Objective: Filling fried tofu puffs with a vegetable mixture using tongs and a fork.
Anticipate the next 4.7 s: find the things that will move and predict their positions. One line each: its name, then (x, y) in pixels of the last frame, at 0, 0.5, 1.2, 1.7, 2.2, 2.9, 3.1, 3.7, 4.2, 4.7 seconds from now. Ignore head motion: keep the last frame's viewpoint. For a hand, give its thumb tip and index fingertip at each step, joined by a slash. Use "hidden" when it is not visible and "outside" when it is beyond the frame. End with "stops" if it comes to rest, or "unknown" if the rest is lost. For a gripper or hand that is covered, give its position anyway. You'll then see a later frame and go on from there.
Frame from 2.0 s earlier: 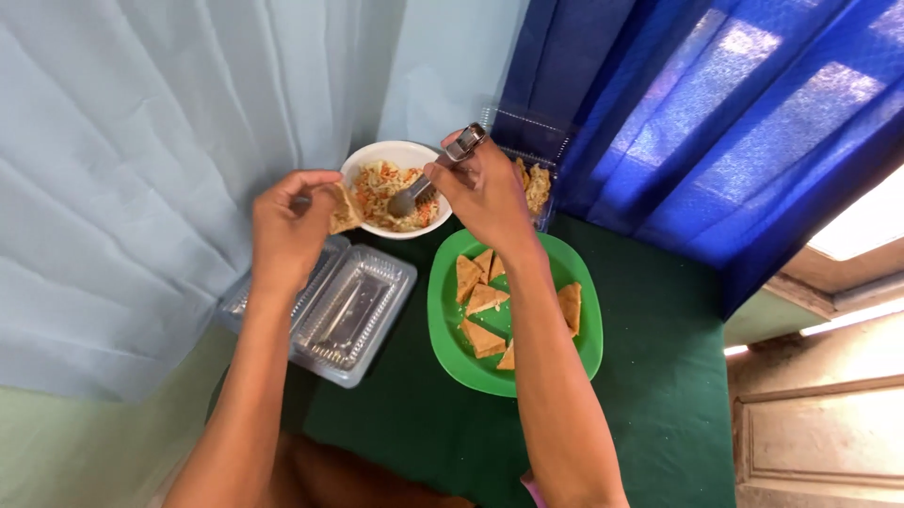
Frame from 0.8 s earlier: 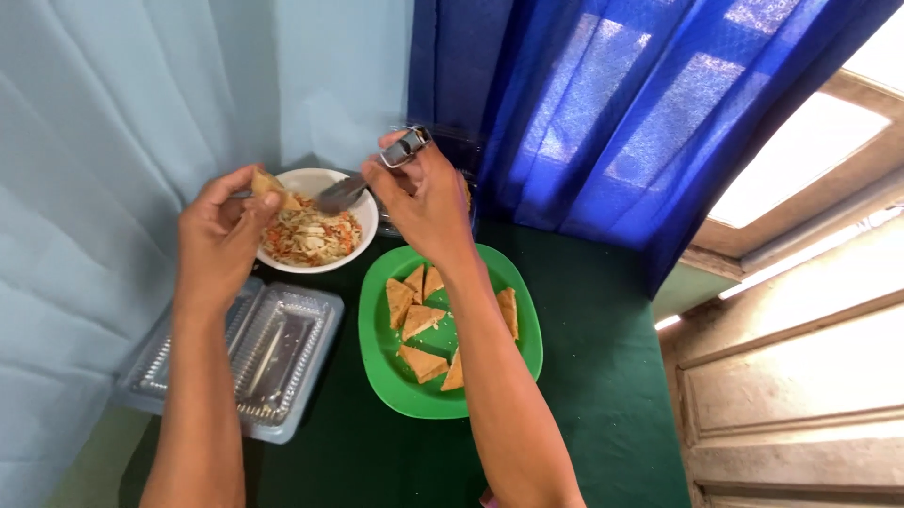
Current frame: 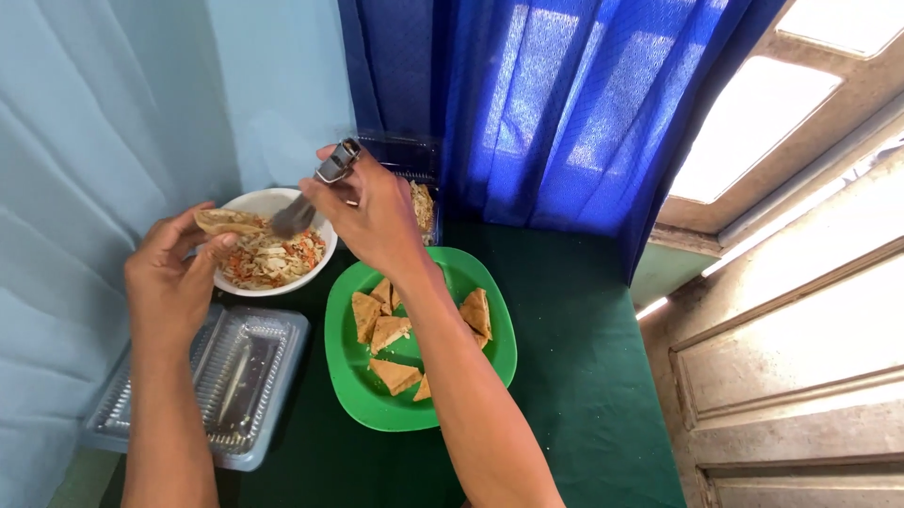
metal tongs: (316, 186) (325, 184) (334, 188) (330, 186) (330, 184) (307, 198) (302, 210) (286, 210) (277, 216) (271, 223)
triangular fried tofu puff: (230, 223) (223, 222) (250, 231) (237, 236) (239, 234) (235, 237) (234, 238) (220, 236) (212, 234) (201, 229)
left hand: (233, 241)/(212, 208) (229, 238)/(204, 209) (249, 249)/(228, 222) (250, 241)/(223, 220) (248, 241)/(226, 221) (244, 248)/(220, 221) (242, 250)/(220, 223) (227, 243)/(200, 223) (222, 240)/(196, 221) (207, 235)/(186, 219)
right hand: (308, 190)/(320, 160) (315, 186)/(326, 162) (332, 191)/(339, 161) (332, 176)/(346, 152) (324, 182)/(338, 160) (296, 197)/(319, 172) (295, 214)/(311, 189) (281, 212)/(290, 192) (271, 214)/(280, 196) (269, 226)/(277, 208)

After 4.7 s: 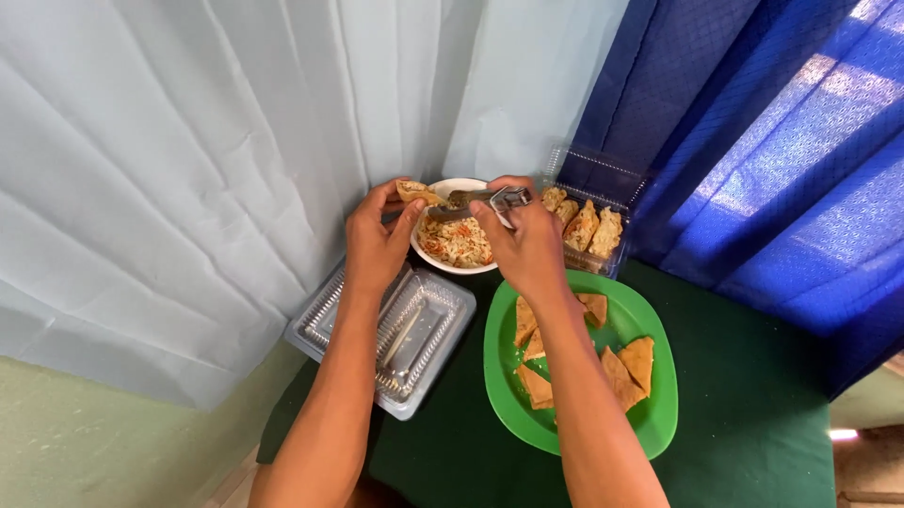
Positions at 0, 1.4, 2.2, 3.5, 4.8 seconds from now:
metal tongs: (479, 206) (540, 188) (548, 196) (542, 200) (554, 179)
triangular fried tofu puff: (418, 193) (425, 202) (430, 205) stops
left hand: (423, 200)/(408, 181) (432, 209)/(415, 187) (437, 217)/(421, 194) (435, 216)/(424, 195) (443, 223)/(427, 191)
right hand: (477, 209)/(487, 195) (543, 184)/(562, 172) (550, 192)/(559, 180) (541, 196)/(558, 183) (581, 167)/(588, 160)

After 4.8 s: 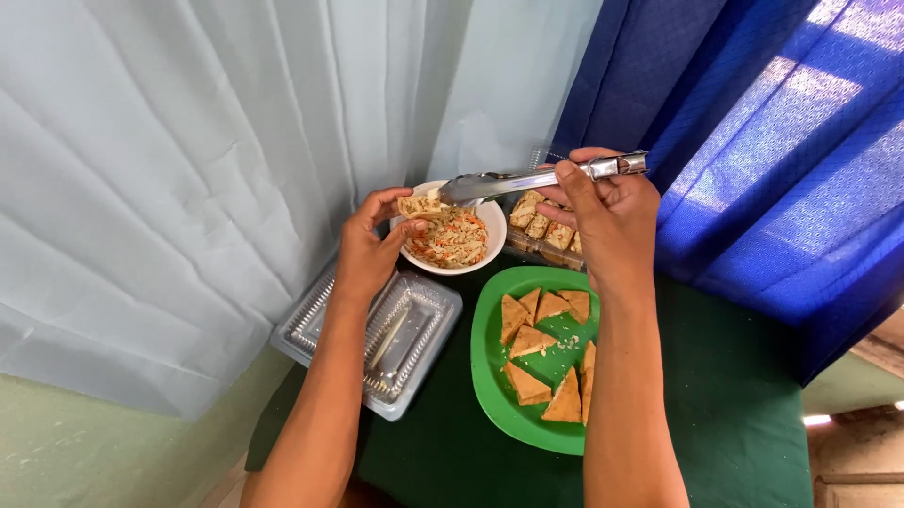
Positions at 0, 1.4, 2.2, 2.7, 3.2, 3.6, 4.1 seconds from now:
metal tongs: (540, 178) (512, 184) (511, 196) (492, 201) (547, 182) (525, 191) (513, 199)
left hand: (430, 223)/(414, 191) (438, 229)/(422, 189) (427, 225)/(388, 181) (424, 221)/(392, 190) (421, 225)/(403, 190) (410, 217)/(393, 183) (413, 217)/(393, 180)
right hand: (566, 165)/(572, 159) (515, 184)/(530, 160) (509, 198)/(524, 180) (488, 199)/(502, 186) (562, 173)/(575, 163) (528, 191)/(541, 177) (515, 195)/(527, 181)

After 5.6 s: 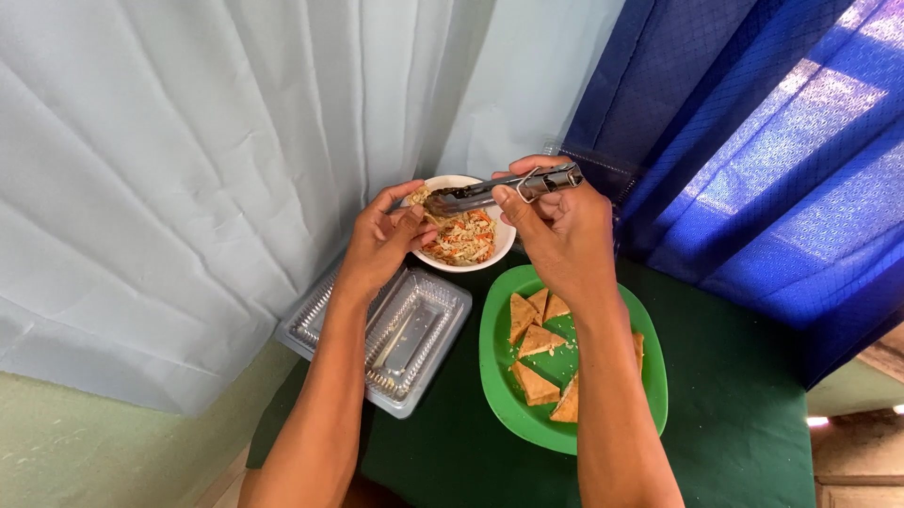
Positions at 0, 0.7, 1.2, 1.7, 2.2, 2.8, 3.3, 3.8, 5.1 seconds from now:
metal tongs: (501, 189) (553, 198) (553, 200) (554, 199) (569, 178) (553, 181) (539, 192) (540, 194) (540, 176)
right hand: (500, 190)/(512, 171) (551, 202)/(566, 178) (557, 204)/(567, 186) (552, 201)/(571, 181) (588, 167)/(595, 157) (556, 176)/(575, 160) (536, 194)/(548, 177) (540, 193)/(556, 180) (551, 168)/(570, 156)

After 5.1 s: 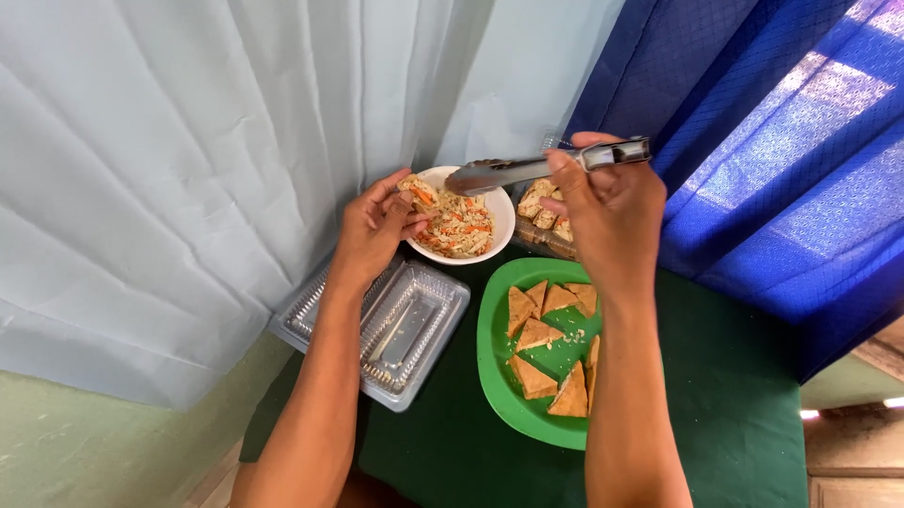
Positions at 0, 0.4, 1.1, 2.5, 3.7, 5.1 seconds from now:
metal tongs: (545, 165) (555, 187) (555, 190) (514, 185) (546, 175) (522, 170)
right hand: (557, 157)/(575, 145) (552, 184)/(568, 170) (559, 183)/(565, 168) (517, 177)/(537, 168) (554, 167)/(566, 158) (533, 159)/(551, 148)

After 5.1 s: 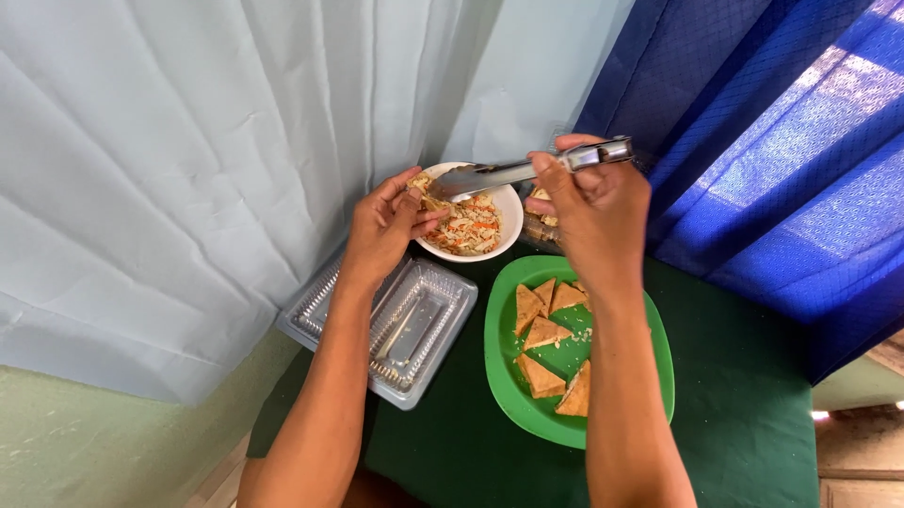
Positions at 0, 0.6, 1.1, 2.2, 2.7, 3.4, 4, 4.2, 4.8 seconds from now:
metal tongs: (528, 168) (542, 172) (567, 164) (567, 166) (523, 165) (538, 164) (523, 168) stops
left hand: (415, 191)/(419, 167) (407, 189)/(409, 166) (401, 185)/(402, 160) (408, 193)/(410, 167) (411, 193)/(414, 168) (410, 193)/(413, 167) (409, 191)/(410, 166) (416, 201)/(413, 163) (435, 205)/(423, 165)
right hand: (540, 157)/(558, 146) (562, 156)/(574, 153) (586, 151)/(601, 147) (592, 153)/(599, 150) (539, 153)/(556, 146) (557, 149)/(570, 149) (554, 151)/(558, 158) (559, 152)/(564, 160) (561, 153)/(558, 165)

